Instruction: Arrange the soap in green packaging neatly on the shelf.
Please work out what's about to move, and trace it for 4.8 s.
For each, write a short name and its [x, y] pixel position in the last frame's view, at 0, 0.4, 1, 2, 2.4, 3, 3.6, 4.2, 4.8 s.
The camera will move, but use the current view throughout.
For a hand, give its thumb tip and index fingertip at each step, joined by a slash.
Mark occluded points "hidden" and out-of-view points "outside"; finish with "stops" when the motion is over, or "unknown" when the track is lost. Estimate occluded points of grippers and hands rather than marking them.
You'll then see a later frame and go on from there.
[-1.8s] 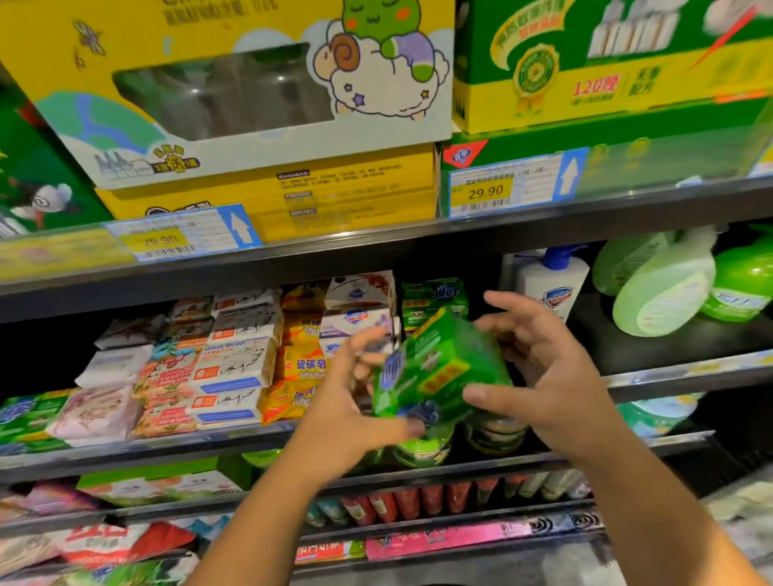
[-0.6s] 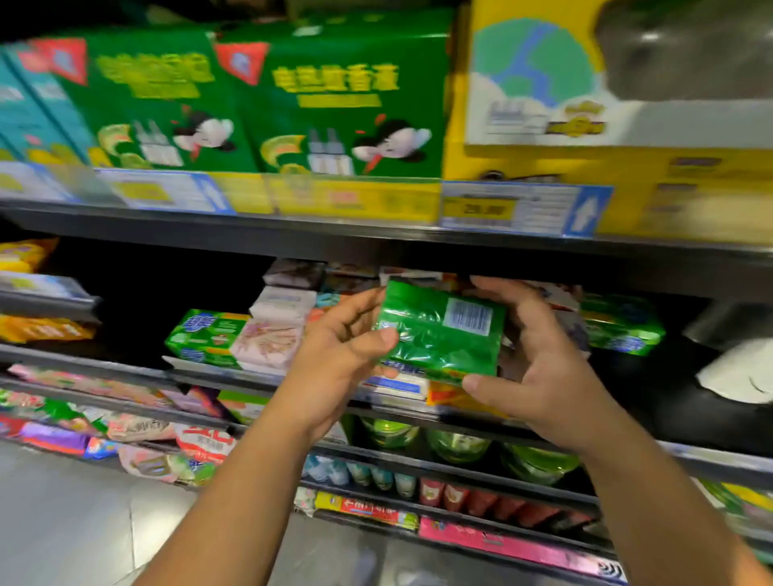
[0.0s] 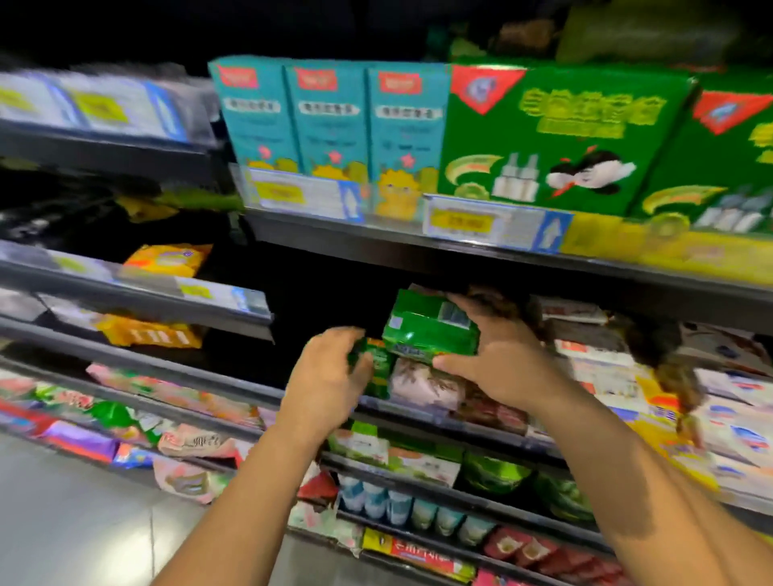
green soap pack: [431, 327] [367, 303] [363, 324] [369, 322] stops
green soap pack: [372, 365] [361, 360] [364, 363] [364, 362] [361, 361] [360, 360] [359, 361] stops
pale pink wrapped soap bar: hidden hidden hidden [412, 293] [425, 299] [438, 311] [431, 310] [440, 308] [440, 308]
left hand: [372, 356]/[364, 345] [369, 387]/[361, 339] [358, 422]/[350, 373] [366, 394]/[361, 349] [370, 393]/[361, 348] [368, 396]/[361, 348] [368, 396]/[361, 344] [534, 366]/[531, 341] outside
right hand: [430, 356]/[442, 285] [369, 321]/[369, 276] [373, 320]/[366, 309] [402, 291]/[408, 279] [440, 311]/[434, 305] [420, 309]/[425, 299] [412, 296]/[418, 296] [618, 390]/[616, 371] outside

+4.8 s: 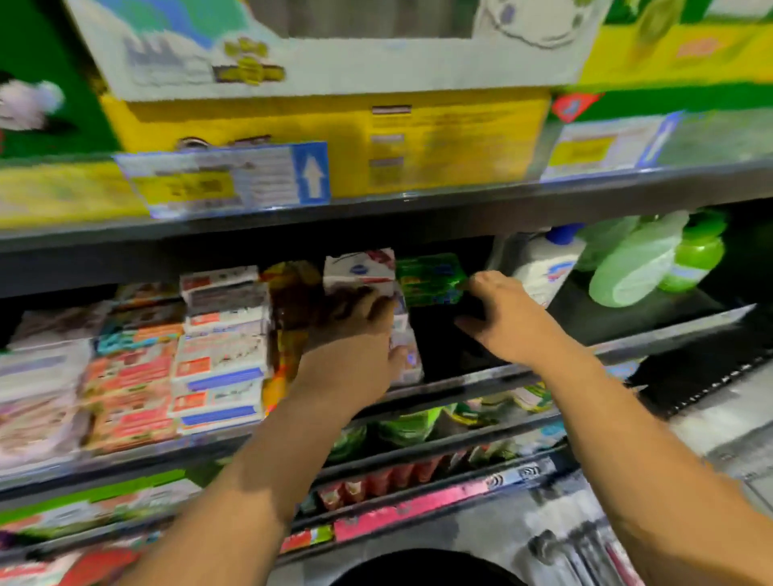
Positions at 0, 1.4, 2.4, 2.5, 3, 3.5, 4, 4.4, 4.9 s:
green soap pack: [430, 279] [495, 308] [351, 387] [320, 412] [148, 458] [21, 479] outside outside outside
left hand: [404, 341]/[390, 293] [436, 350]/[416, 279] [340, 459]/[285, 313] [321, 469]/[281, 336] [107, 415]/[160, 386] [61, 543]/outside outside outside outside
right hand: [457, 325]/[464, 300] [498, 329]/[513, 275] [373, 352]/[365, 333] [352, 357]/[340, 350] [196, 461]/[201, 340] [57, 461]/[132, 371] outside outside/[6, 349] outside

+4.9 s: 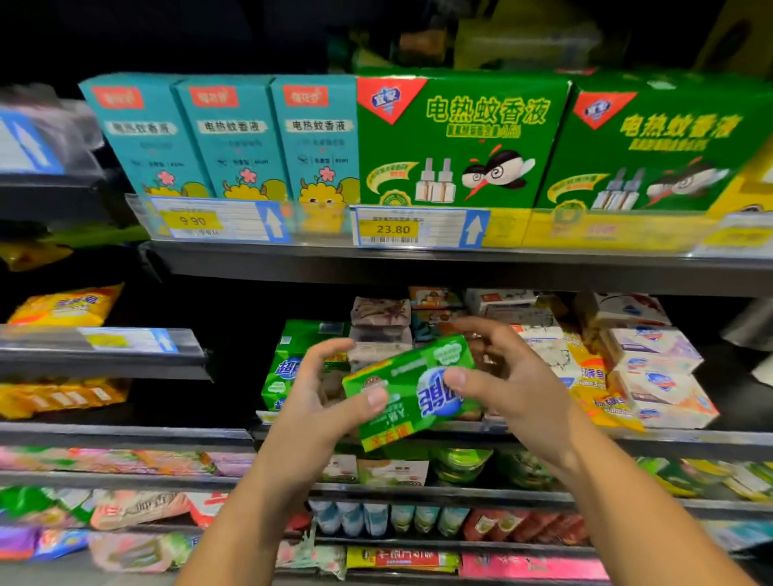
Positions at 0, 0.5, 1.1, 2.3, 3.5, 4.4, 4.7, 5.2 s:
green soap pack: [290, 379] [290, 379] [290, 379] [290, 379] [290, 379] [315, 377] [317, 381] [322, 381]
green soap pack: [411, 391] [403, 371] [389, 324] outside [693, 325] hidden hidden hidden
left hand: [387, 398]/[365, 346] [367, 356]/[375, 371] [359, 375]/[353, 339] [720, 360]/[700, 318] [704, 391]/[665, 341] [331, 388]/[287, 359] [307, 378]/[282, 356] [305, 375]/[283, 364]
right hand: [443, 381]/[446, 331] [456, 341]/[446, 345] [376, 329]/[381, 322] outside [727, 345]/[717, 332] [408, 361]/[397, 325] [320, 362]/[315, 316] [324, 361]/[320, 314]

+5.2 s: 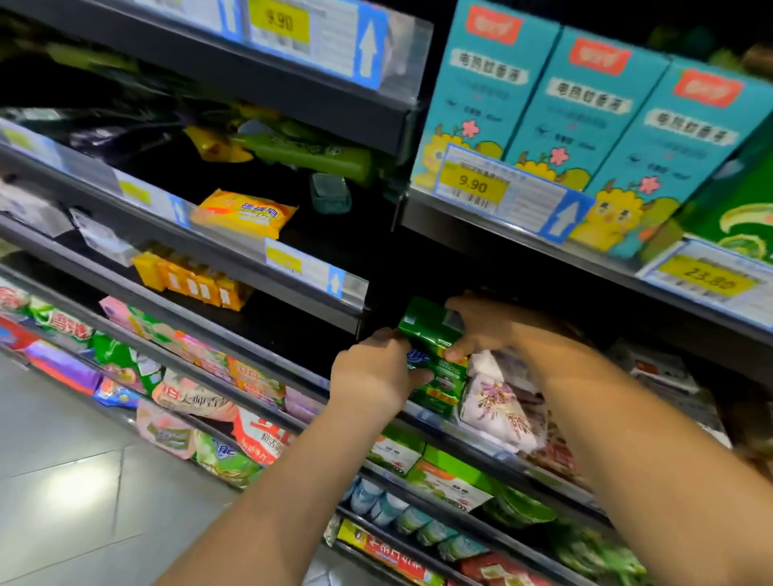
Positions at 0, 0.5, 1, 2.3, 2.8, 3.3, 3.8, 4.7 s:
green soap pack: [432, 326] [432, 320] [427, 319] [556, 372] [770, 496] outside outside outside
green soap pack: [432, 376] [431, 370] [435, 371] [445, 338] [631, 403] outside outside outside
left hand: [430, 366]/[404, 343] [431, 367]/[405, 351] [429, 367]/[406, 345] [459, 364]/[415, 316] [665, 448]/[577, 354] outside outside outside
right hand: [442, 356]/[445, 307] [441, 355]/[447, 297] [446, 356]/[441, 288] [547, 398]/[587, 351] [733, 533]/outside outside outside outside

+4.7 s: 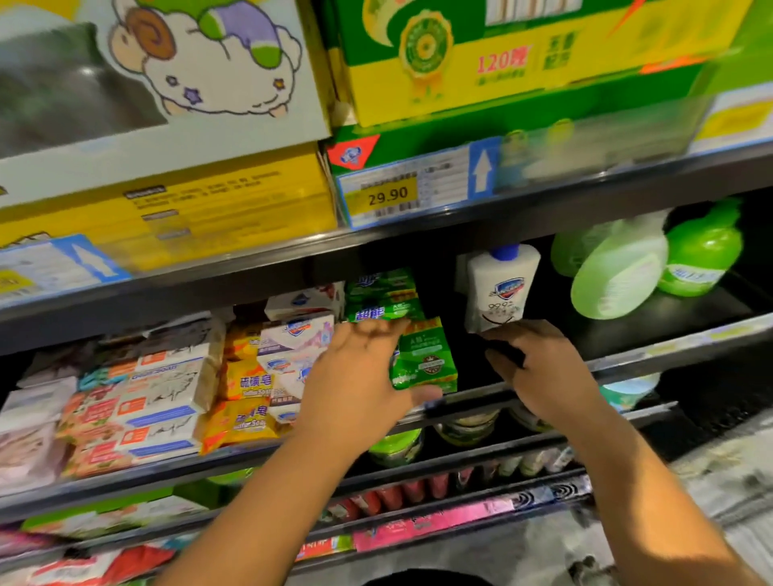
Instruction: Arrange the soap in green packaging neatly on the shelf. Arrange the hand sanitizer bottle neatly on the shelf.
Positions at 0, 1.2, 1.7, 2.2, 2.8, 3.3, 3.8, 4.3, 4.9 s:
green soap pack: [413, 358] [394, 355] [391, 353] [390, 356] [390, 369] stops
white pump bottle with blue top: [501, 289] [501, 289] [497, 289] [535, 347] [528, 424] [445, 437] [403, 507] [425, 499] [545, 406]
left hand: [447, 383]/[408, 300] [458, 384]/[426, 315] [453, 390]/[420, 324] [464, 394]/[452, 323] [567, 472]/[524, 395] [461, 483]/[463, 423] [403, 496]/[415, 478] [394, 498]/[446, 474] [593, 373]/[542, 360]
right hand: [491, 360]/[485, 339] [486, 354]/[497, 330] [472, 321]/[511, 288] [513, 388]/[545, 327] [557, 429]/[535, 400] [493, 452]/[483, 428] [415, 553]/[407, 507] outside/[455, 532] [607, 436]/[610, 423]

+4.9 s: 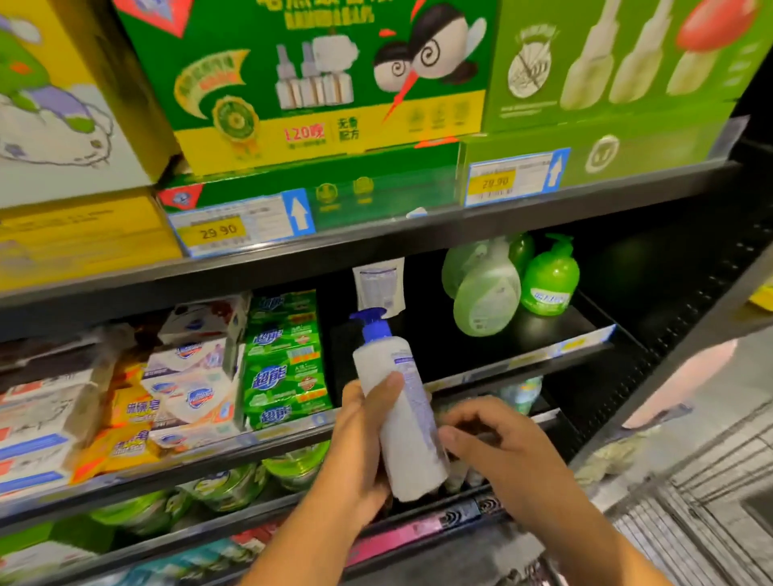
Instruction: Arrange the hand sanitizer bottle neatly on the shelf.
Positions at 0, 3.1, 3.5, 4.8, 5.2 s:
white pump bottle with blue top: [400, 411] hidden [498, 472] outside outside
left hand: [410, 376]/[402, 371] [355, 339]/[431, 379] [378, 380]/[389, 392] [607, 523]/[590, 502] [603, 526]/[588, 509]

